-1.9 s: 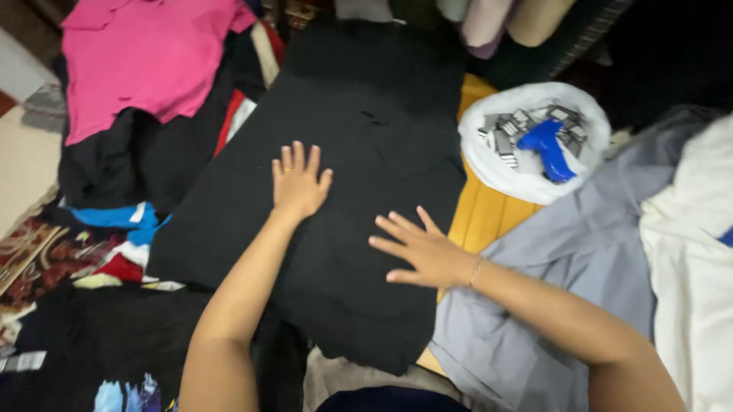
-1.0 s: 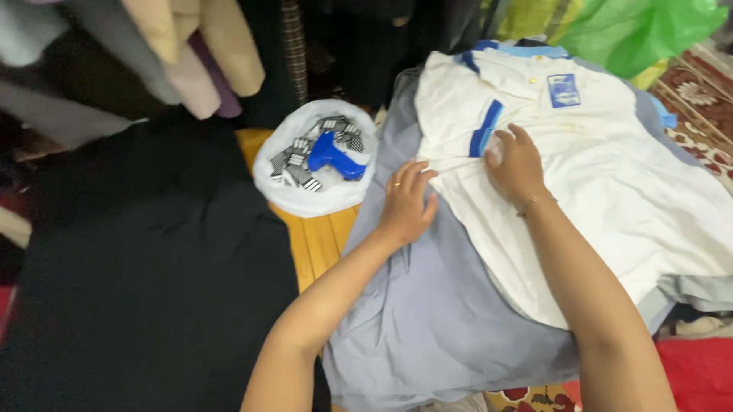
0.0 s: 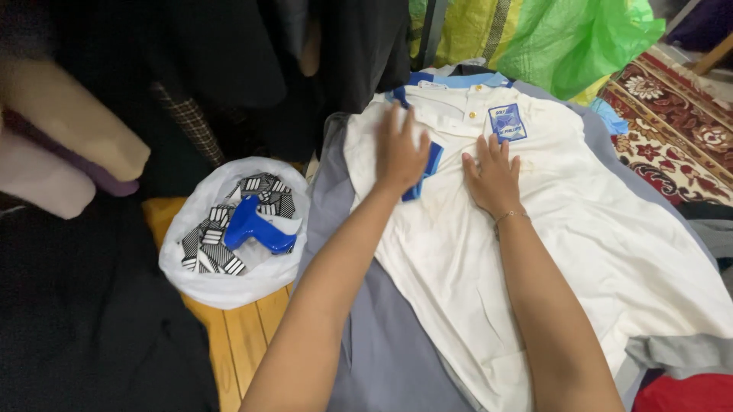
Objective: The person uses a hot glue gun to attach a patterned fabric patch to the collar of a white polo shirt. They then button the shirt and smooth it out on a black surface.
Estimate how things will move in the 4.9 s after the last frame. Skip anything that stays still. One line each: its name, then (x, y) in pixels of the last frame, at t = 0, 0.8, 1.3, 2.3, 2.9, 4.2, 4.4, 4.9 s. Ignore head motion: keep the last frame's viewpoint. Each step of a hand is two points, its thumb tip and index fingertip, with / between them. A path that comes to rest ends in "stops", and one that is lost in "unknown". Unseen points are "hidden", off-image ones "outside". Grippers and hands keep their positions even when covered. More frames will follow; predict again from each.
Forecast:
white polo shirt with blue collar: (538, 235) (532, 229) (545, 249) (552, 257) (560, 261) (562, 272) (573, 283) (529, 307)
left hand: (426, 132)/(413, 108) (382, 117)/(384, 109) (437, 165)/(424, 160) (437, 198)/(399, 179) (449, 256)/(460, 256) (426, 225)/(436, 214) (404, 227)/(413, 215) (327, 293)/(343, 282)
right hand: (464, 153)/(480, 139) (463, 153)/(479, 140) (469, 156)/(480, 140) (500, 145)/(512, 130) (519, 160)/(518, 117) (505, 150)/(509, 152) (502, 155)/(509, 160) (413, 207)/(421, 205)

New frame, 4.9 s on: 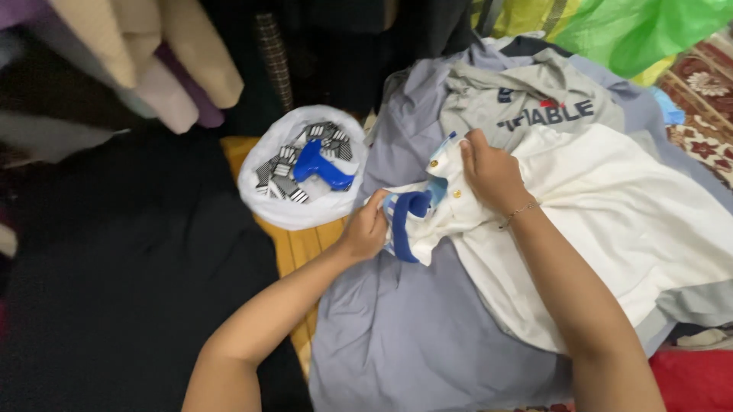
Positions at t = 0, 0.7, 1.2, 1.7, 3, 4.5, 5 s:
white polo shirt with blue collar: (561, 229) (470, 249) (376, 282) (364, 288) (364, 287) (377, 282) (377, 282)
blue tagging gun: (318, 166) (318, 166) (318, 166) (318, 166) (318, 166) (314, 160) (322, 150)
left hand: (382, 208)/(397, 200) (226, 258)/(242, 241) (167, 271)/(178, 265) (184, 238)/(191, 270) (268, 249)/(259, 235) (271, 159)/(268, 153) (281, 171)/(268, 154)
right hand: (463, 145)/(469, 146) (333, 187)/(340, 183) (296, 251)/(297, 216) (291, 242)/(280, 221) (265, 227)/(258, 224) (312, 175)/(314, 151) (316, 161)/(321, 138)

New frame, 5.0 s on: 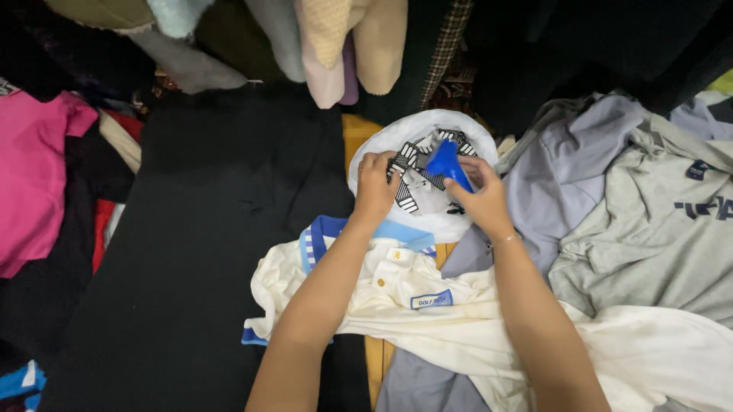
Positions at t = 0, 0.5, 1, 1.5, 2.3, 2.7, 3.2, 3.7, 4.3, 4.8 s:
white polo shirt with blue collar: (464, 326) (464, 326) (464, 326) (464, 326) (464, 326) (464, 326) (464, 326) (464, 326) (447, 329) (443, 322)
blue tagging gun: (448, 165) (472, 170) (471, 172) (474, 176) (461, 183) (456, 184) (450, 188) (428, 203) (399, 237) (401, 233)
black-and-white striped tag: hidden hidden hidden (395, 158) (410, 176) (414, 181) (400, 187) (398, 211) (371, 250) (375, 245)
left hand: (397, 174)/(393, 154) (428, 194)/(428, 173) (415, 174)/(405, 174) (393, 162)/(399, 153) (407, 175)/(398, 150) (412, 177)/(406, 160) (414, 179)/(416, 164) (377, 204)/(361, 176) (359, 245)/(353, 237) (346, 234)/(353, 232)
right hand: (444, 180)/(458, 157) (467, 184)/(463, 161) (472, 186)/(463, 163) (464, 184)/(454, 174) (449, 187)/(438, 188) (437, 190)/(431, 188) (435, 189)/(426, 184) (424, 199)/(410, 196) (381, 224)/(376, 236) (383, 240)/(387, 241)

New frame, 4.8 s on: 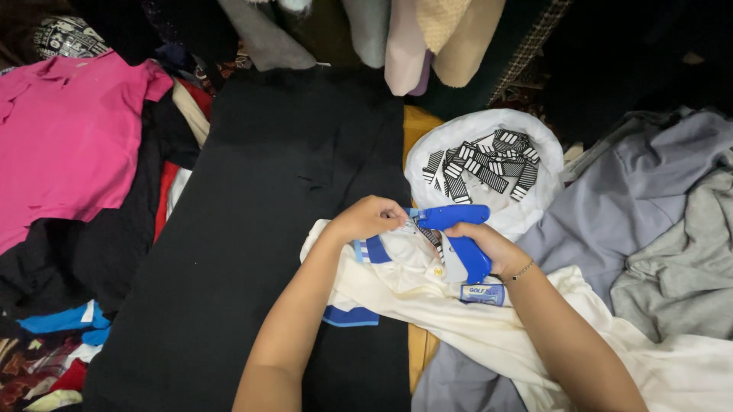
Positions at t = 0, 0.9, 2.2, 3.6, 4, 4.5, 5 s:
left hand: (401, 223)/(406, 222) (399, 220)/(410, 220) (421, 209)/(423, 196) (419, 213)/(426, 202) (419, 215)/(427, 203) (416, 213)/(424, 201) (416, 210)/(422, 198)
right hand: (439, 233)/(440, 236) (437, 235)/(442, 230) (440, 223)/(446, 223) (440, 217)/(426, 238) (442, 222)/(437, 248) (438, 220)/(437, 247) (435, 213)/(424, 235)

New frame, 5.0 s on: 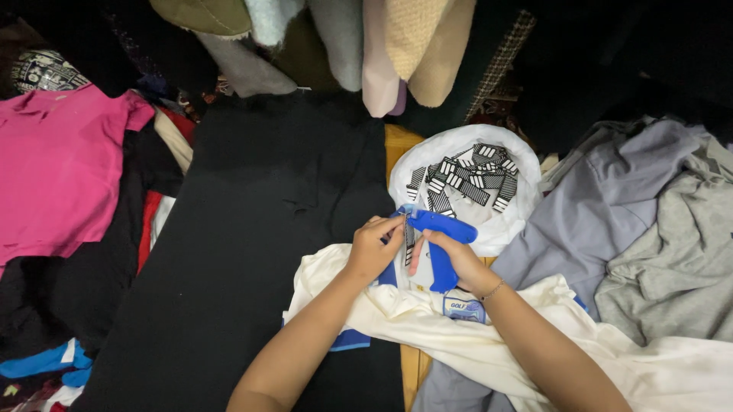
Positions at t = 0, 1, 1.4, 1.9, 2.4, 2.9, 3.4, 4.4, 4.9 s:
white polo shirt with blue collar: (475, 335) (475, 341) (478, 339) (479, 340) (479, 343) (482, 352) (488, 348) (483, 304) (478, 304)
blue tagging gun: (439, 237) (457, 235) (501, 207) (512, 190) (475, 203) (487, 222) stops
black-and-white striped tag: (409, 246) (403, 238) (403, 244) (403, 246) (403, 250) (404, 255) (404, 255) (404, 255) (405, 212)
left hand: (400, 228)/(405, 216) (396, 227)/(392, 218) (392, 225)/(393, 214) (393, 225)/(394, 214) (392, 227)/(396, 215) (388, 234)/(366, 220) (352, 265)/(342, 253) (321, 228)/(304, 236) (319, 219)/(321, 216)
right hand: (418, 230)/(409, 253) (433, 226)/(432, 245) (479, 200)/(469, 202) (503, 199)/(524, 167) (474, 222)/(490, 184) (460, 255)/(474, 260) (452, 281)/(460, 274) (551, 239)/(544, 226) (497, 259)/(487, 252)

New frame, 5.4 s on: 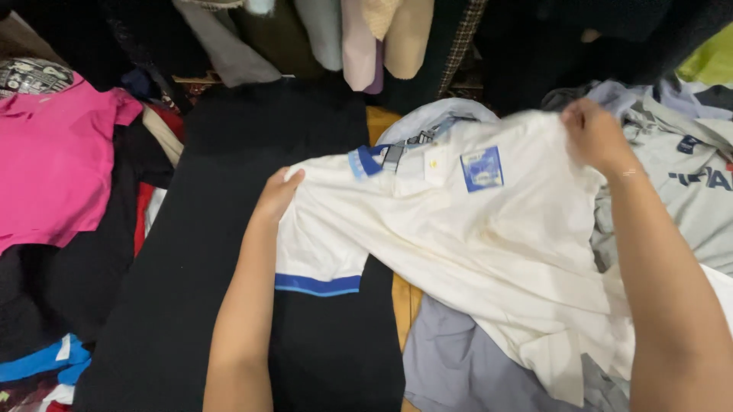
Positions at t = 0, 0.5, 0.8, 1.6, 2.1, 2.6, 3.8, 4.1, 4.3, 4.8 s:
white polo shirt with blue collar: (470, 235) (469, 239) (469, 243) (475, 229) (473, 234) (473, 253) (443, 276) (437, 271) stops
black-and-white striped tag: (393, 157) (391, 157) (391, 157) (391, 157) (391, 157) (405, 170) (409, 186) stops
left hand: (302, 170)/(300, 169) (357, 228)/(335, 258) (374, 239)/(350, 252) (304, 205)/(294, 193) (294, 207)/(299, 196) (273, 239)/(278, 235) (410, 246)/(397, 249) (412, 237)/(408, 233) (415, 231)/(408, 223) (413, 236)/(412, 226)
right hand: (568, 115)/(567, 116) (559, 177)/(577, 190) (554, 208)/(581, 219) (623, 134)/(619, 152) (596, 167)/(591, 160) (627, 192)/(619, 197) (426, 248)/(425, 244) (429, 244)/(428, 241) (429, 227)/(427, 223) (424, 233)/(435, 227)

